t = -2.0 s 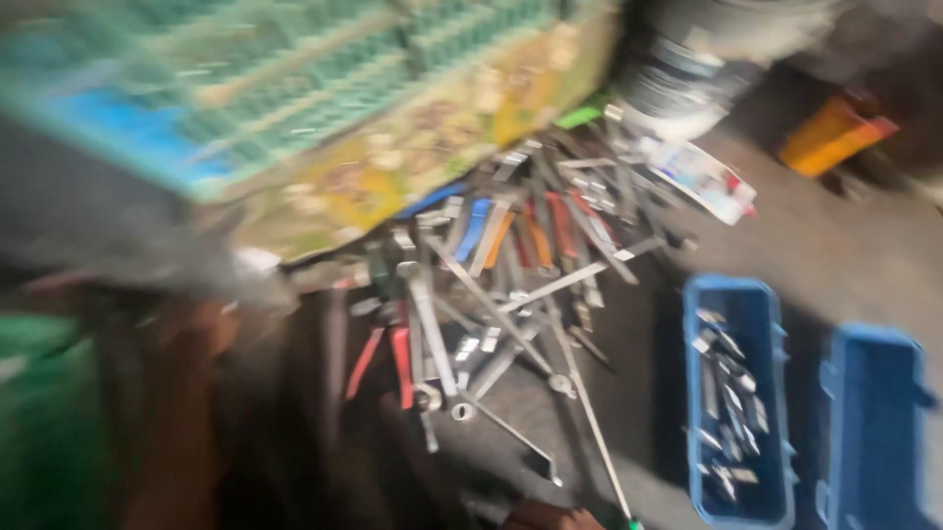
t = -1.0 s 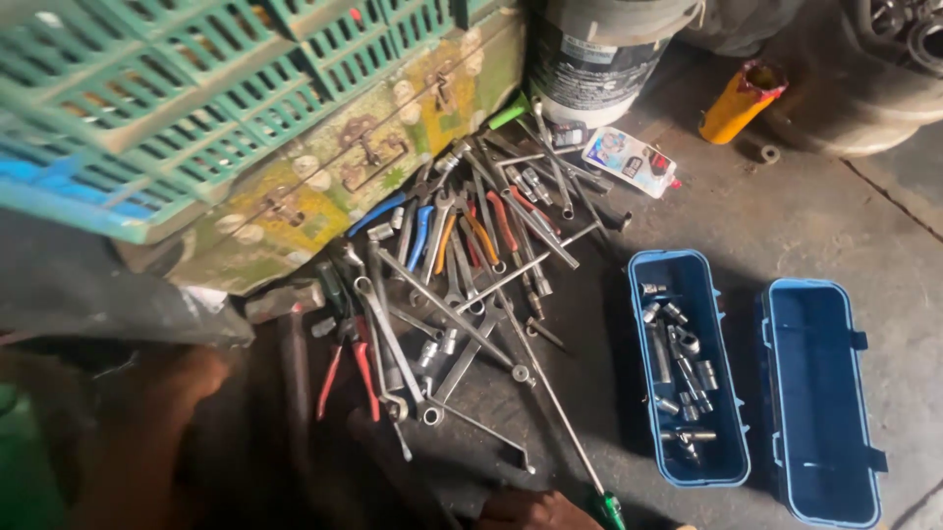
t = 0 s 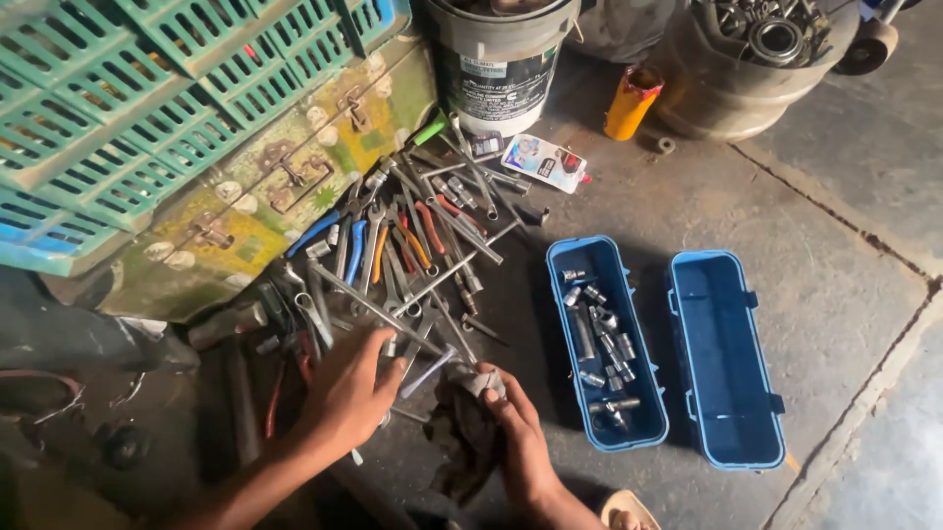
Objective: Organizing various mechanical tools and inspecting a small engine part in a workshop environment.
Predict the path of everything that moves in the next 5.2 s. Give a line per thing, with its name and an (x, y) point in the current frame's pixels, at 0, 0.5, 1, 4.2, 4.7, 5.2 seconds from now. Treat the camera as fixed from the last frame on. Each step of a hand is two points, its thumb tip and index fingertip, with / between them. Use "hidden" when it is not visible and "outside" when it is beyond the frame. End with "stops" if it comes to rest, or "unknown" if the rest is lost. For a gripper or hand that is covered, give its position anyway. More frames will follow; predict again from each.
grey cloth rag: (464, 427) (428, 370) (416, 294) (431, 500) (438, 488) (414, 481)
blue-handled pliers: (343, 228) (343, 228) (343, 228) (319, 265) (336, 244) (252, 216)
left hand: (407, 364)/(395, 338) (427, 346)/(433, 337) (379, 240)/(394, 251) (364, 261)/(355, 266) (368, 256)/(358, 258) (273, 242)/(253, 245)
right hand: (492, 394)/(476, 371) (498, 238)/(478, 249) (560, 182)/(567, 169) (444, 520)/(427, 471) (460, 520)/(424, 452) (444, 516)/(403, 444)

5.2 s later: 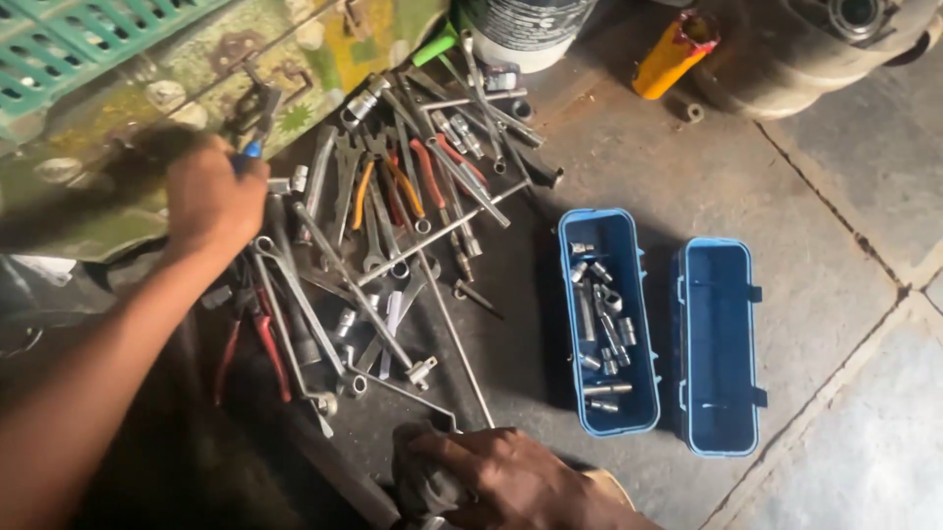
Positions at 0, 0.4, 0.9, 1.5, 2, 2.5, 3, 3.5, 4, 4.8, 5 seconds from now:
grey cloth rag: (427, 478) (443, 487) (463, 505) (574, 501) (662, 452) (646, 448) (642, 441) (657, 454) (658, 462) (646, 454) (638, 453)
blue-handled pliers: (248, 144) (250, 153) (254, 266) (272, 237) stops
metal tubular socket spanner: (458, 252) (458, 252) (458, 252) (536, 282) (630, 319) (682, 431) (636, 392) (628, 396) (640, 411) (627, 407) (624, 409)
left hand: (260, 161)/(233, 160) (253, 169)/(228, 132) (307, 231)/(298, 199) (484, 261)/(486, 256) (596, 286)/(613, 269) (660, 409)/(673, 343) (659, 428)/(668, 374) (646, 428)/(631, 385) (644, 436)/(664, 401) (625, 422)/(643, 358) (631, 432)/(649, 369)
right hand: (458, 517)/(418, 437) (442, 512)/(416, 457) outside/(446, 462) outside/(579, 452) outside/(630, 481) (720, 453)/(632, 389) (631, 447)/(645, 396) (656, 503)/(657, 432) (635, 492)/(645, 430) (626, 487)/(637, 419) (608, 464)/(625, 407)

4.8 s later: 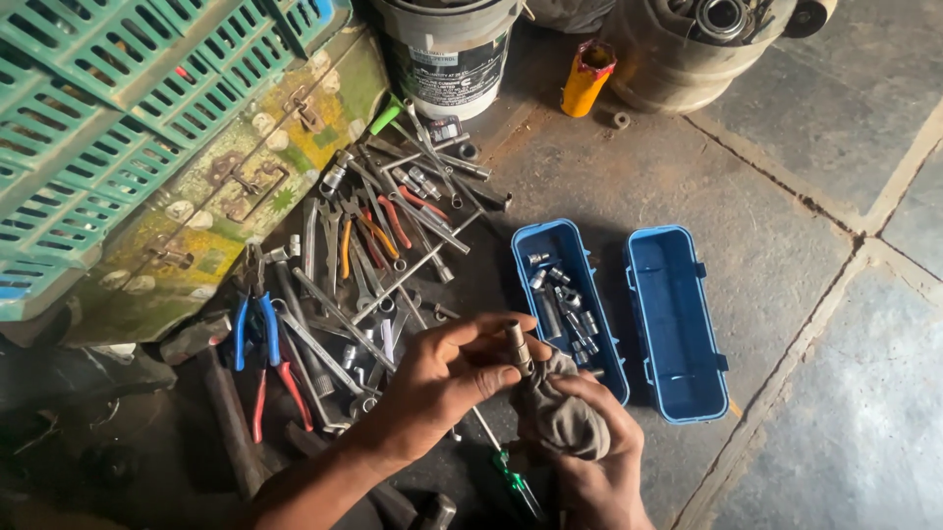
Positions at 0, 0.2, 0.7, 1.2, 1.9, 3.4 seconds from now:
grey cloth rag: (563, 412) (566, 416) (565, 429) (590, 397) (612, 398) (614, 466)
metal tubular socket spanner: (525, 368) (527, 372) (529, 385) (504, 389) (499, 368) (575, 318)
left hand: (514, 376)/(528, 323) (513, 380)/(532, 331) (516, 389)/(526, 335) (515, 382)/(524, 368) (497, 320)/(523, 353) (569, 300)/(576, 283)
right hand: (549, 443)/(553, 384) (539, 431)/(551, 380) (569, 417)/(549, 369) (655, 408)/(590, 347) (681, 376)/(615, 350) (612, 462)/(626, 441)

